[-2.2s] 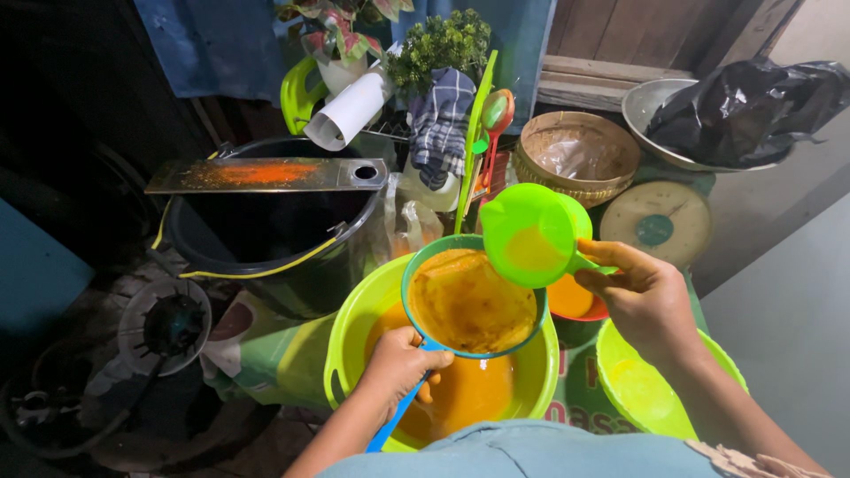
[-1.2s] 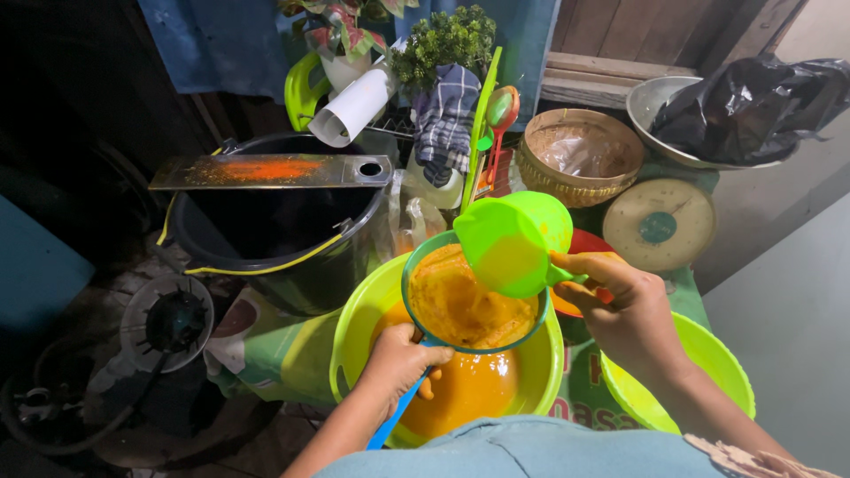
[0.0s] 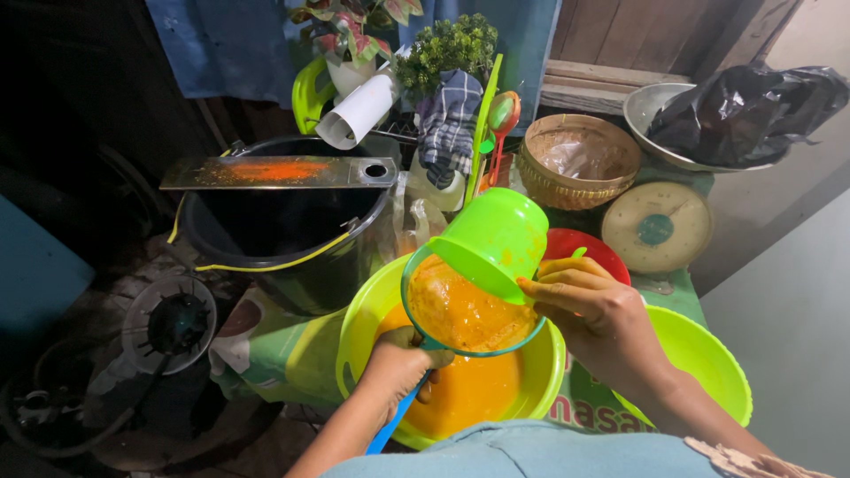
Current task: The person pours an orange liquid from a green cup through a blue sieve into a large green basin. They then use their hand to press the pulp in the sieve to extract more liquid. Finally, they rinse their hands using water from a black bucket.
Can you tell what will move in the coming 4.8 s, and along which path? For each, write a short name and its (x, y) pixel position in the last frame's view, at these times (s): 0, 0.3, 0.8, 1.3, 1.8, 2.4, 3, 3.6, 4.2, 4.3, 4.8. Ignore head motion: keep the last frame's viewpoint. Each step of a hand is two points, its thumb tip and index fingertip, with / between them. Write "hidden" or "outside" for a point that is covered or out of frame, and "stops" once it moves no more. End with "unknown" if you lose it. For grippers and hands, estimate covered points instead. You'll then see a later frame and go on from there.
green plastic measuring cup: (491, 244) (565, 227) (682, 335) (664, 357) (683, 361) stops
green sieve with blue handle: (473, 299) (477, 296) (483, 300) (481, 300) (475, 295) (465, 290) (463, 286) (478, 287) (459, 292) (453, 286) (473, 293)
red plastic bowl: (579, 270) (579, 270) (579, 270) (579, 270) (579, 270) (587, 263) (592, 255) (632, 247) (659, 258) (662, 283) (701, 308)
left hand: (450, 355)/(443, 353) (453, 355)/(446, 356) (457, 358)/(446, 358) (454, 357)/(444, 360) (453, 354)/(444, 355) (448, 351)/(437, 351) (445, 345)/(437, 346) (458, 346)/(447, 347) (450, 345)/(441, 353) (450, 338)/(441, 346) (462, 346)/(453, 351)
right hand: (539, 314)/(524, 285) (631, 248)/(622, 236) (717, 345)/(722, 351) (686, 390)/(692, 388) (647, 327)/(647, 324) (574, 304)/(559, 310) (588, 296)/(588, 286) (626, 301)/(625, 294) (670, 290)/(659, 294) (670, 303)/(662, 311) (711, 325)/(699, 320)

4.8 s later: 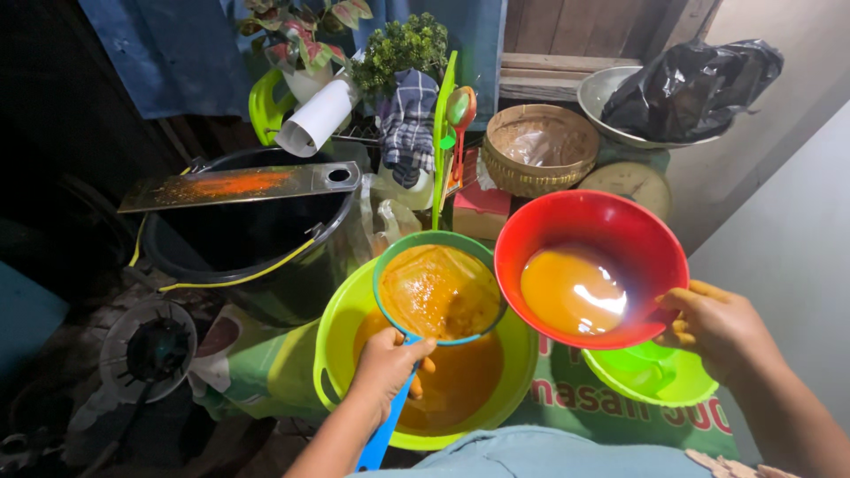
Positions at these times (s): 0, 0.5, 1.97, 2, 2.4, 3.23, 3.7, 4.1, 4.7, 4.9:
green sieve with blue handle: (440, 288) (453, 300) (445, 301) (445, 301) (445, 298) (428, 275) (431, 258) (420, 263) (410, 270) (414, 269)
red plastic bowl: (591, 270) (561, 237) (507, 228) (507, 228) (517, 225) (597, 314) (570, 329) (568, 331) (555, 354) (553, 370)
left hand: (431, 341)/(424, 347) (440, 356)/(432, 361) (433, 357)/(423, 362) (433, 357)/(423, 362) (432, 355)/(423, 360) (448, 342)/(430, 334) (473, 319)/(438, 314) (475, 330)/(429, 319) (463, 345)/(422, 327) (462, 352)/(422, 331)
right hand: (666, 297)/(656, 294) (635, 257)/(626, 251) (593, 235)/(594, 207) (593, 235)/(595, 206) (601, 238)/(593, 227) (670, 334)/(664, 336) (633, 342)/(618, 343) (615, 332)/(603, 336) (602, 344)/(587, 343) (603, 351)/(618, 320)

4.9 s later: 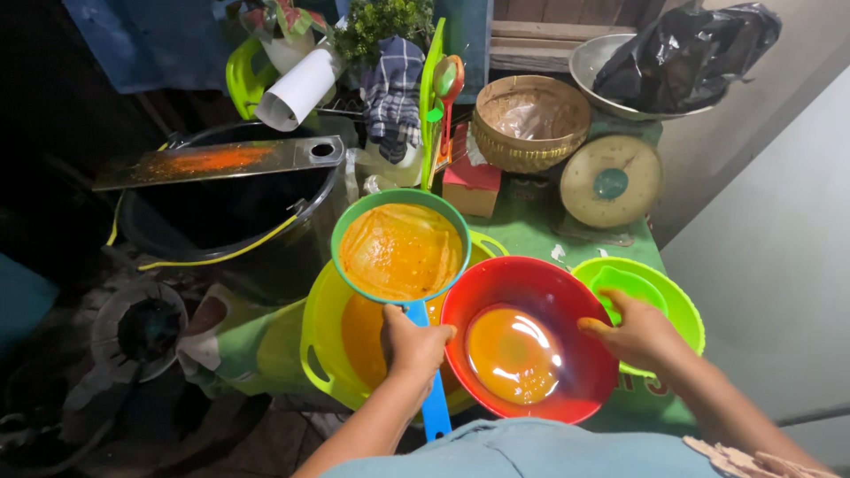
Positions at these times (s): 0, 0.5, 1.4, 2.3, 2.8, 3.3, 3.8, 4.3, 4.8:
red plastic bowl: (529, 340) (527, 343) (519, 354) stops
left hand: (449, 329)/(410, 309) (445, 334)/(410, 311) (435, 343)/(404, 323) (430, 340)/(397, 319) (430, 338)/(392, 316) (432, 341)/(401, 321) (431, 338)/(394, 316) stops
right hand: (589, 326)/(605, 296) (503, 330)/(497, 322) (490, 301)/(486, 305) (509, 404)/(531, 404) (509, 345)/(514, 350) (514, 358)/(503, 334) (506, 357)/(483, 334) (492, 361)/(473, 346) (485, 408)/(498, 410)

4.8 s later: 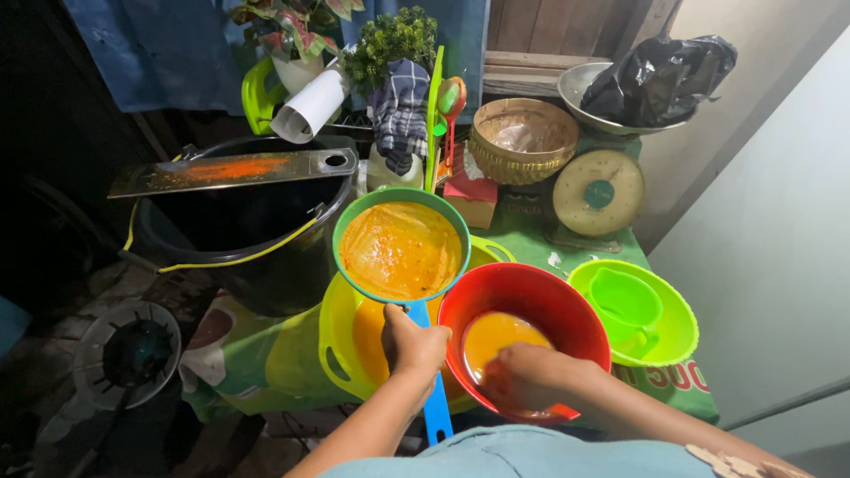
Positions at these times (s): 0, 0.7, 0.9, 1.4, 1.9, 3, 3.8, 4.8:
green sieve with blue handle: (401, 246) (399, 247) (400, 248) (401, 252) (405, 264) (449, 289) (449, 293) (453, 296)
red plastic bowl: (525, 343) (520, 341) (522, 343) (524, 345) (563, 300) (540, 211) (527, 216) (505, 222)
left hand: (444, 329)/(407, 309) (441, 328)/(405, 307) (441, 328)/(405, 308) (444, 329)/(407, 308) (436, 309)/(417, 313) (450, 344)/(438, 344) stops
right hand: (498, 395)/(509, 398) (515, 339)/(505, 329) (546, 320)/(548, 304) (569, 316)/(567, 314) (617, 276)/(620, 280) (605, 213)/(603, 197) (588, 215)/(587, 173) (569, 209)/(563, 180)

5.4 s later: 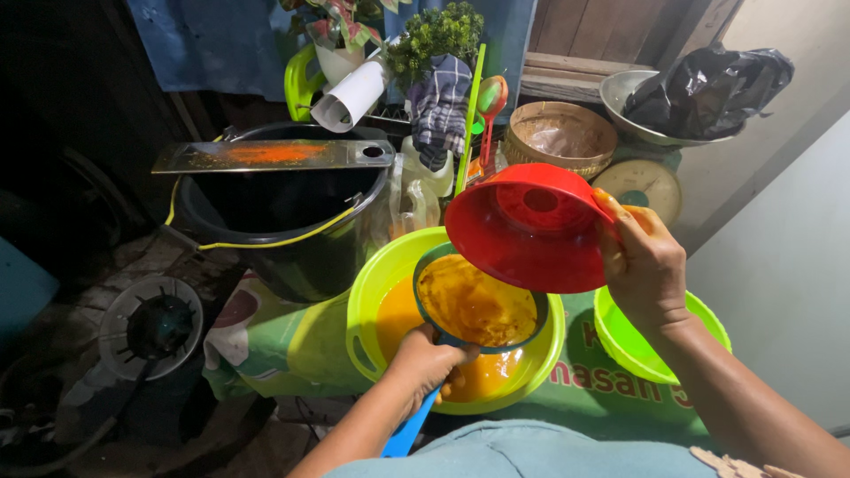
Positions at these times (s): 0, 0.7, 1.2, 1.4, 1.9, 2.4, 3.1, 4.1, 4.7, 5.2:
green sieve with blue handle: (481, 297) (466, 284) (474, 264) (475, 255) (475, 253) (473, 255) (482, 257) (498, 264) (495, 254) (485, 248)
red plastic bowl: (531, 228) (581, 203) (603, 218) (581, 229) (552, 245) (542, 250) (558, 250) stops
left hand: (476, 350)/(463, 345) (464, 339)/(449, 340) (464, 313)/(454, 319) (467, 305)/(457, 312) (473, 302)/(463, 311) (474, 304)/(463, 314) (480, 314)/(470, 319) (496, 323)/(487, 328) (489, 318)/(479, 322) (475, 308)/(465, 312)
right hand: (605, 227)/(599, 192) (632, 237)/(627, 235) (627, 247)/(627, 249) (605, 247)/(602, 246) (574, 256)/(571, 254) (556, 270)/(550, 266) (540, 229)/(524, 219) (497, 300)/(469, 298) (486, 271)/(461, 263) (459, 248)/(446, 226)

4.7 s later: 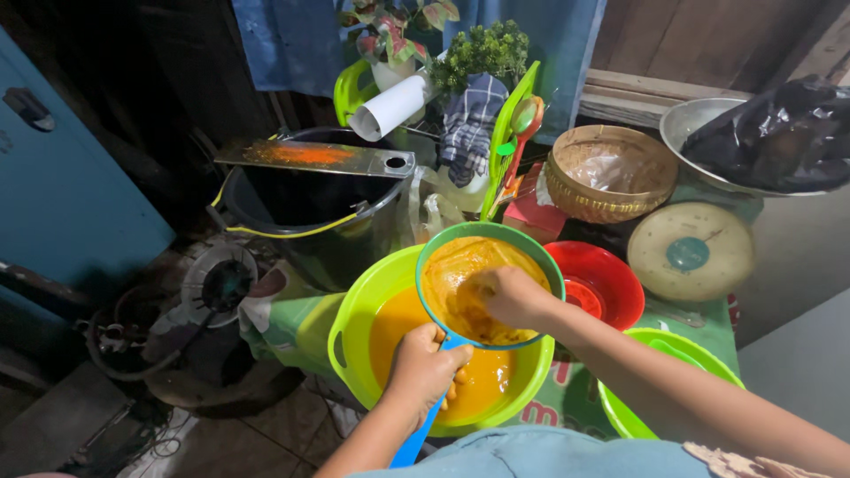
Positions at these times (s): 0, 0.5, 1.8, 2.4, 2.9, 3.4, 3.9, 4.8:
green sieve with blue handle: (489, 285) (480, 278) (463, 269) (463, 268) (463, 264) (463, 263) (464, 269) (464, 278)
left hand: (468, 350)/(458, 352) (457, 338)/(448, 339) (438, 326)/(431, 327) (439, 324)/(431, 325) (440, 322)/(431, 323) (439, 321)/(430, 322) (438, 327)/(429, 328) (439, 335)/(432, 337)
right hand: (490, 300)/(468, 287) (461, 272)/(453, 248) (466, 295)/(459, 278) (460, 305)/(449, 293) (453, 294)/(444, 285) (459, 289)/(451, 276) (452, 323)/(459, 312) (467, 296)/(466, 291)

